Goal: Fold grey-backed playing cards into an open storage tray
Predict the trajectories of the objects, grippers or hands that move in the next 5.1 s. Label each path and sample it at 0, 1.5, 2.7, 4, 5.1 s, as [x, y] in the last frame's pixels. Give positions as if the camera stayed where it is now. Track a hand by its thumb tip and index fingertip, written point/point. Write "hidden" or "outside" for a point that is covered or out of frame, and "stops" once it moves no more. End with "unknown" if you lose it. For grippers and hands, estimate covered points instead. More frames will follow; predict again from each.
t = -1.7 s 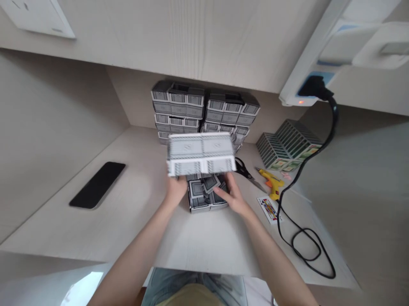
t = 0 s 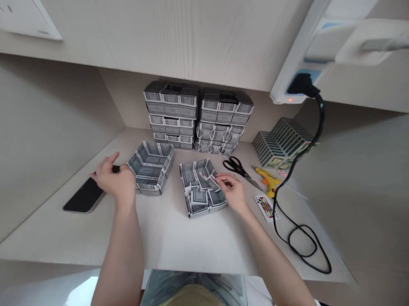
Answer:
grey card tray holding folded cards: [203, 187] [207, 190] [211, 194] [210, 197] [210, 198]
folded grey-backed playing card: [208, 178] [240, 169] [237, 168] [208, 174] [196, 175]
left hand: [125, 168]/[121, 154] [181, 171]/[182, 179] [191, 180]/[197, 174] [190, 180]/[198, 177] [193, 182]/[201, 177]
right hand: [219, 180]/[217, 181] [235, 174]/[233, 169] [237, 171]/[238, 170] [217, 175]/[212, 176] [217, 178]/[213, 180]

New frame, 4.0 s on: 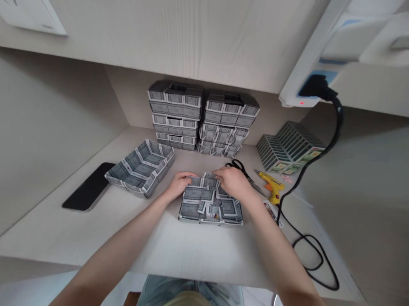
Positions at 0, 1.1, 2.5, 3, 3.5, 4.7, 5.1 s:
grey card tray holding folded cards: [211, 201] [211, 201] [206, 205] [203, 197] [206, 197] stops
folded grey-backed playing card: [210, 176] [198, 177] [194, 180] [188, 177] stops
folded grey-backed playing card: hidden hidden hidden hidden [210, 180] [220, 167] [223, 172]
left hand: [191, 182]/[199, 179] [194, 184]/[203, 179] [200, 184]/[197, 184] [196, 179]/[194, 178] stops
right hand: [219, 177]/[214, 179] [219, 181]/[214, 183] [217, 179]/[208, 182] [213, 189]/[212, 190] [215, 182]/[215, 186] [224, 166]/[221, 157] [223, 173]/[224, 172]

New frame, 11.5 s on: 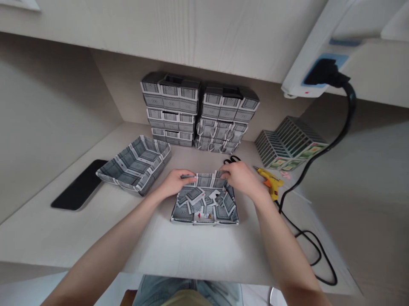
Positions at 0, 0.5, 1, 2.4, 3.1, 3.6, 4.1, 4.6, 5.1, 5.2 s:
grey card tray holding folded cards: [204, 199] [205, 199] [205, 199] [206, 200] [204, 210] [199, 218] [194, 222] stops
right hand: [225, 175]/[221, 176] [224, 175]/[219, 176] [224, 176]/[222, 181] [218, 180]/[213, 177] [221, 180]/[217, 181] [209, 183]/[207, 177] [201, 182]/[203, 182] [202, 177]/[200, 177] [204, 168]/[205, 175] [207, 165]/[206, 174]

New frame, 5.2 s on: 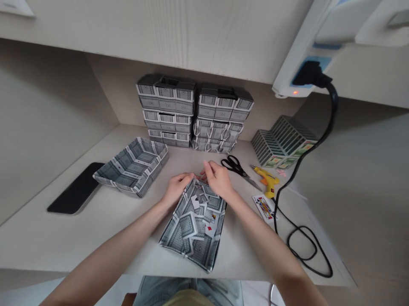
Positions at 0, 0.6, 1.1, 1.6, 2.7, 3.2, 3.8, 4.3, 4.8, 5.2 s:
grey card tray holding folded cards: [194, 223] [198, 225] [205, 222] [205, 222] [204, 221] [206, 223] [209, 225] stops
folded grey-backed playing card: hidden hidden [214, 180] [211, 180] [202, 177] [200, 180] [201, 181] stops
left hand: [195, 175]/[199, 179] [194, 177]/[198, 181] [190, 178]/[193, 181] [194, 181]/[198, 181] [193, 179]/[197, 180] [191, 179]/[191, 190] [198, 191]/[203, 187] [197, 193]/[202, 189] stops
right hand: [204, 165]/[203, 174] [214, 191]/[215, 187] [223, 180]/[215, 179] [212, 184]/[208, 179] [206, 180]/[201, 179] [204, 183]/[198, 183] [205, 183]/[200, 184] [204, 183]/[199, 184] [206, 187]/[199, 191] [205, 183]/[199, 183]

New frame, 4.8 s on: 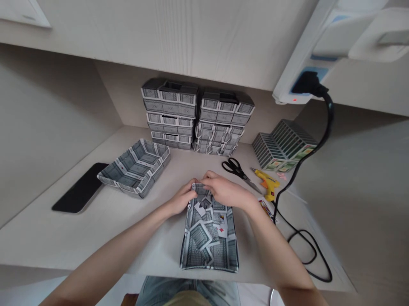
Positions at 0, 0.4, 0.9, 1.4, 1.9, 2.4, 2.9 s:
left hand: [197, 195]/[200, 191] [197, 196]/[202, 189] [198, 196]/[205, 182] [198, 195]/[207, 185] [199, 194]/[206, 192] stops
right hand: [207, 189]/[200, 192] [206, 185]/[200, 185] [205, 184]/[200, 183] [208, 186]/[207, 188] [212, 187]/[211, 192] stops

